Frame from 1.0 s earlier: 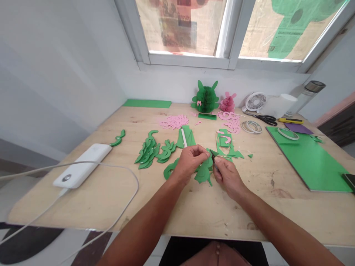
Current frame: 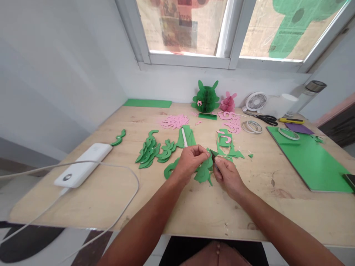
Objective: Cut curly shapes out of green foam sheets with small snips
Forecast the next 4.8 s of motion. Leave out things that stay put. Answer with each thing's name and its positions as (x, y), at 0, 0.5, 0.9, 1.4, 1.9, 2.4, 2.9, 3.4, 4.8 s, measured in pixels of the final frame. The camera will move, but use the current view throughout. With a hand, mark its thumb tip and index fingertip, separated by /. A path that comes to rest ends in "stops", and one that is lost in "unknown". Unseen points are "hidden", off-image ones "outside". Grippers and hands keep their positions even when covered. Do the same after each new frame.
small black snips: (214, 155) (214, 155) (214, 155) (214, 155) (214, 155) (214, 156) (218, 156) (223, 156) (227, 154)
curly green foam piece: (204, 168) (204, 169) (204, 169) (203, 169) (203, 169) (204, 168) (206, 168) (210, 167) (212, 154)
right hand: (215, 157)/(219, 173) (215, 157)/(219, 172) (215, 157)/(219, 172) (215, 157)/(219, 172) (215, 157)/(218, 172) (216, 156)/(218, 170) (217, 156)/(215, 164) (214, 159)/(217, 163) (217, 157)/(221, 160)

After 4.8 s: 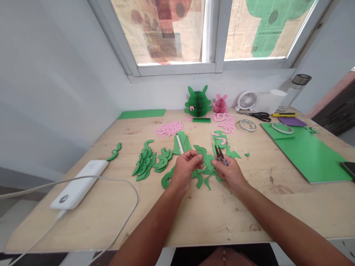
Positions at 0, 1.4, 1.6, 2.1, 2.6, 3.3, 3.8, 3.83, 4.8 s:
small black snips: (221, 156) (225, 154) (224, 152) (218, 162) (215, 165) stops
curly green foam piece: (206, 158) (206, 158) (204, 154) (199, 148) (202, 150) (205, 151) (203, 152) stops
left hand: (205, 156)/(199, 158) (210, 159)/(205, 160) (205, 155)/(201, 157) (199, 152)/(192, 152) (202, 154)/(191, 151) (206, 157)/(197, 156) (207, 156)/(203, 158) (207, 155)/(203, 158) (205, 155)/(199, 156)
right hand: (211, 160)/(216, 163) (215, 157)/(218, 160) (217, 154)/(218, 160) (216, 155)/(211, 165) (213, 157)/(208, 167) (214, 157)/(210, 166) (213, 158)/(209, 166) stops

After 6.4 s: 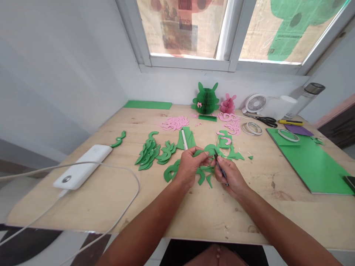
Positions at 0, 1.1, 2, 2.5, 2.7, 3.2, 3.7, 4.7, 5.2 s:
small black snips: (220, 166) (220, 166) (218, 163) (218, 162) (218, 161) (217, 161) (221, 160) (217, 161) (215, 161)
left hand: (212, 153)/(205, 154) (212, 152)/(205, 154) (212, 153)/(205, 153) (211, 153)/(205, 154) (211, 153)/(205, 154) (210, 151)/(203, 152) (212, 153)/(207, 155) (212, 153)/(209, 158) (212, 154)/(210, 159)

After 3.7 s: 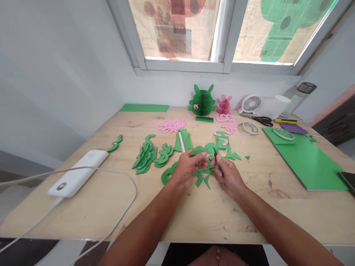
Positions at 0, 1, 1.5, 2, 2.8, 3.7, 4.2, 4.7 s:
small black snips: (217, 161) (214, 161) (212, 162) (210, 162) stops
curly green foam piece: (206, 149) (203, 150) (201, 151) (200, 152) (199, 149) stops
right hand: (216, 155)/(212, 165) (214, 157)/(210, 168) (212, 159)/(209, 170) stops

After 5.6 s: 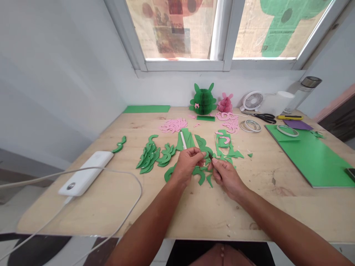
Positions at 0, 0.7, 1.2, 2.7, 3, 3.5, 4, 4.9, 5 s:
curly green foam piece: (204, 146) (205, 147) (206, 146) (208, 147) (209, 148) (210, 148) stops

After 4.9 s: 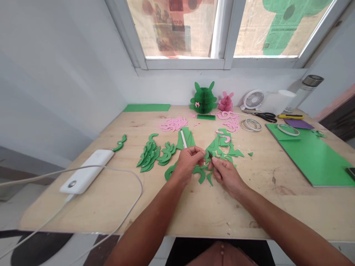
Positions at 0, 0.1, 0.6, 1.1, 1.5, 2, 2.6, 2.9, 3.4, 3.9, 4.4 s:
small black snips: (211, 156) (211, 156) (211, 156) (211, 156) (211, 156) (211, 156) (211, 156) (212, 156) (211, 156) (230, 155) (231, 154)
curly green foam piece: (212, 149) (212, 149) (212, 149) (212, 150) (212, 151) (212, 152) (212, 152) (212, 153) (209, 156) (216, 160) (215, 160)
left hand: (208, 152)/(205, 155) (208, 152)/(205, 155) (208, 152)/(205, 155) (208, 152)/(205, 155) (209, 152)/(205, 156) (209, 153)/(206, 156) (209, 152)/(206, 156) (209, 153)/(206, 156) (209, 152)/(206, 156) (213, 161)/(212, 165) (205, 162)/(210, 159)
right hand: (212, 157)/(210, 169) (212, 157)/(210, 169) (212, 157)/(210, 169) (212, 157)/(210, 169) (212, 157)/(210, 169) (212, 157)/(210, 169) (213, 157)/(210, 169) (213, 157)/(211, 169) (213, 156)/(211, 168) (230, 145)/(223, 153) (231, 145)/(225, 154)

